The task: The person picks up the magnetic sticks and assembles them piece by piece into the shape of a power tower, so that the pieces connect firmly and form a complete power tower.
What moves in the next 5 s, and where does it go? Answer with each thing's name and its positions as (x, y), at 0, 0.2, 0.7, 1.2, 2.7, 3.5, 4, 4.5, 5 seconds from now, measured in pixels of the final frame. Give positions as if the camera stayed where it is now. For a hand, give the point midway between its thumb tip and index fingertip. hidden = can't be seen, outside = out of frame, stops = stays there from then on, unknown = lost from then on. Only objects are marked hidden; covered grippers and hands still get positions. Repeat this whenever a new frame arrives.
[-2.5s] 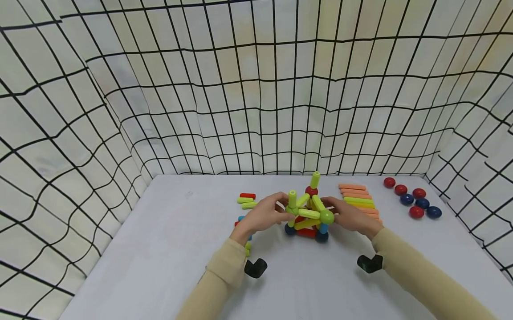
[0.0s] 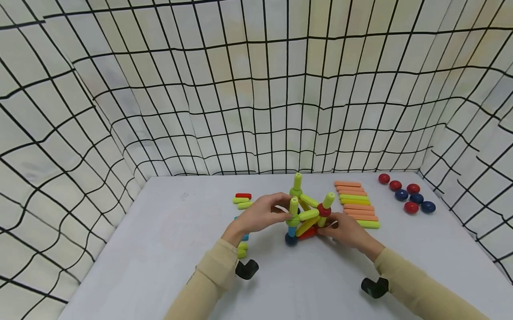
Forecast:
short lime stick: (293, 207) (296, 207) (296, 207) (296, 209) (311, 211) (333, 203) (329, 198) stops
red magnetic ball: (411, 207) (411, 207) (411, 207) (409, 211) (339, 182) (316, 167) (306, 166) stops
navy magnetic ball: (428, 207) (428, 207) (428, 207) (428, 207) (428, 207) (428, 207) (428, 207) (385, 198) (334, 187)
left hand: (285, 210) (286, 216) (288, 219) (288, 222) (283, 192) (292, 214) (289, 211) stops
right hand: (309, 226) (316, 219) (396, 203) (394, 210) (321, 199) (329, 187) unknown

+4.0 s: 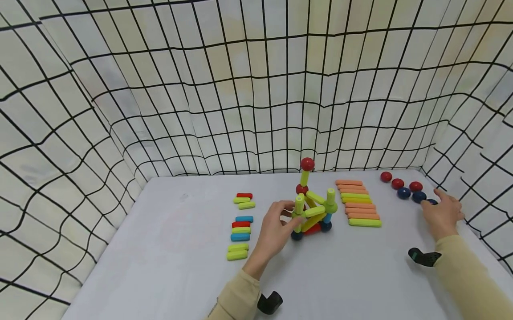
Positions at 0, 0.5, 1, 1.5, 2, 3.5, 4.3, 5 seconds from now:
short lime stick: (330, 197) (331, 197) (331, 198) (333, 196) (333, 197) (308, 184) stops
red magnetic ball: (307, 164) (307, 165) (307, 164) (307, 164) (307, 164) (280, 189) stops
navy magnetic ball: (431, 204) (387, 195) (335, 186) (336, 183) (337, 184) (310, 172) stops
navy magnetic ball: (419, 197) (419, 197) (419, 197) (419, 197) (419, 197) (419, 197) (374, 199) (327, 200)
left hand: (290, 210) (290, 209) (289, 212) (290, 212) (279, 193) (278, 208) (276, 204) (276, 204)

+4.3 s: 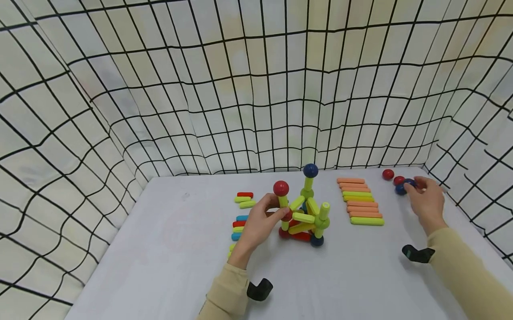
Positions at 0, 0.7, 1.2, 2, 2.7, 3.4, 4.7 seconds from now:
navy magnetic ball: (375, 198) (327, 200) stops
short lime stick: (248, 204) (248, 204) (248, 204) (248, 204) (260, 198) (298, 174) (297, 179)
left hand: (277, 203) (276, 203) (278, 204) (237, 203) (251, 196) (286, 172) (278, 214)

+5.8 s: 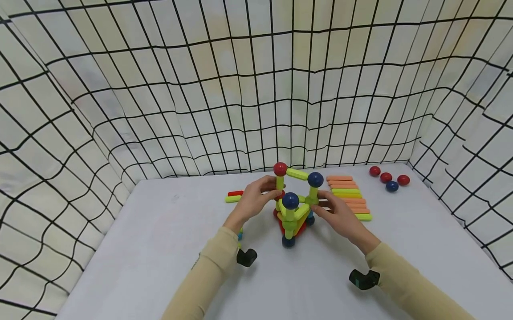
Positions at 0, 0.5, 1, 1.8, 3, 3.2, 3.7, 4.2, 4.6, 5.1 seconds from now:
short lime stick: (313, 192) (313, 192) (313, 193) (313, 192) (314, 193) (314, 193) (316, 200) (301, 206) stops
red magnetic ball: (280, 169) (280, 170) (280, 171) (280, 169) (281, 169) (282, 169) (288, 169) (306, 165) stops
navy magnetic ball: (315, 180) (316, 180) (316, 180) (316, 180) (316, 180) (316, 181) (318, 187) (302, 193) stops
navy magnetic ball: (290, 201) (291, 200) (291, 201) (291, 201) (291, 200) (291, 201) (285, 201) (270, 178) stops
short light-blue stick: (236, 218) (236, 218) (237, 218) (277, 183) (285, 182) (285, 182) (286, 182) (290, 171) stops
left hand: (272, 188) (254, 193) (226, 215) (263, 182) (270, 177) (267, 180) (275, 222) (259, 191) (257, 179) (259, 195)
right hand: (300, 200) (300, 201) (300, 201) (301, 200) (301, 200) (301, 202) (303, 208) (305, 189) (293, 160) (301, 188)

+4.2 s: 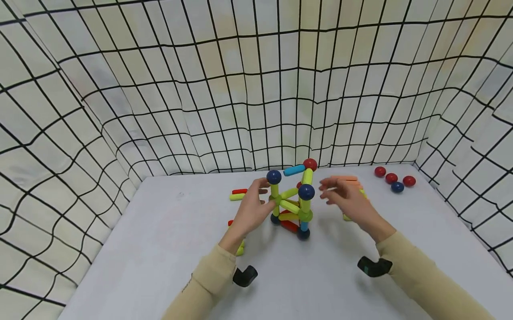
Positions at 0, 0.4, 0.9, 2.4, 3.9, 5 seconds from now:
navy magnetic ball: (306, 192) (306, 192) (306, 192) (312, 185) stops
short lime stick: (238, 196) (238, 196) (238, 196) hidden (283, 191) (297, 178)
left hand: (263, 190) (262, 177) (263, 194) (241, 196) (274, 193) (282, 184)
right hand: (309, 188) (298, 159) (305, 187) (301, 208) stops

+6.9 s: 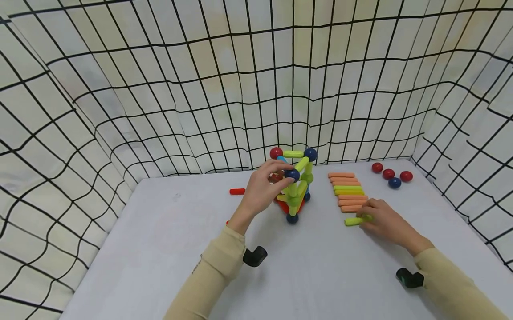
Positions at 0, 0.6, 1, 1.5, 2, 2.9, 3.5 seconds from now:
red magnetic ball: (277, 154) (276, 154) (277, 154) (276, 153) (276, 154) (286, 176) (300, 181)
navy magnetic ball: (310, 155) (311, 154) (311, 155) (310, 154) (311, 155) (283, 151) (279, 159)
navy magnetic ball: (293, 175) (292, 176) (292, 176) (292, 176) (292, 176) (315, 161) (314, 158)
short lime stick: (293, 154) (293, 154) (294, 154) (293, 153) (293, 154) (284, 162) (289, 168)
short light-blue stick: (282, 160) (282, 161) (283, 161) (284, 163) (284, 164) (301, 168) (308, 168)
long lime stick: (358, 220) (318, 194) (306, 180) (304, 179) (304, 178) hidden hidden
left hand: (283, 175) (283, 173) (281, 173) (280, 194) (266, 182) (271, 195) (265, 168)
right hand: (347, 221) (308, 189) (296, 175) (294, 174) (294, 183) (307, 184) (335, 196)

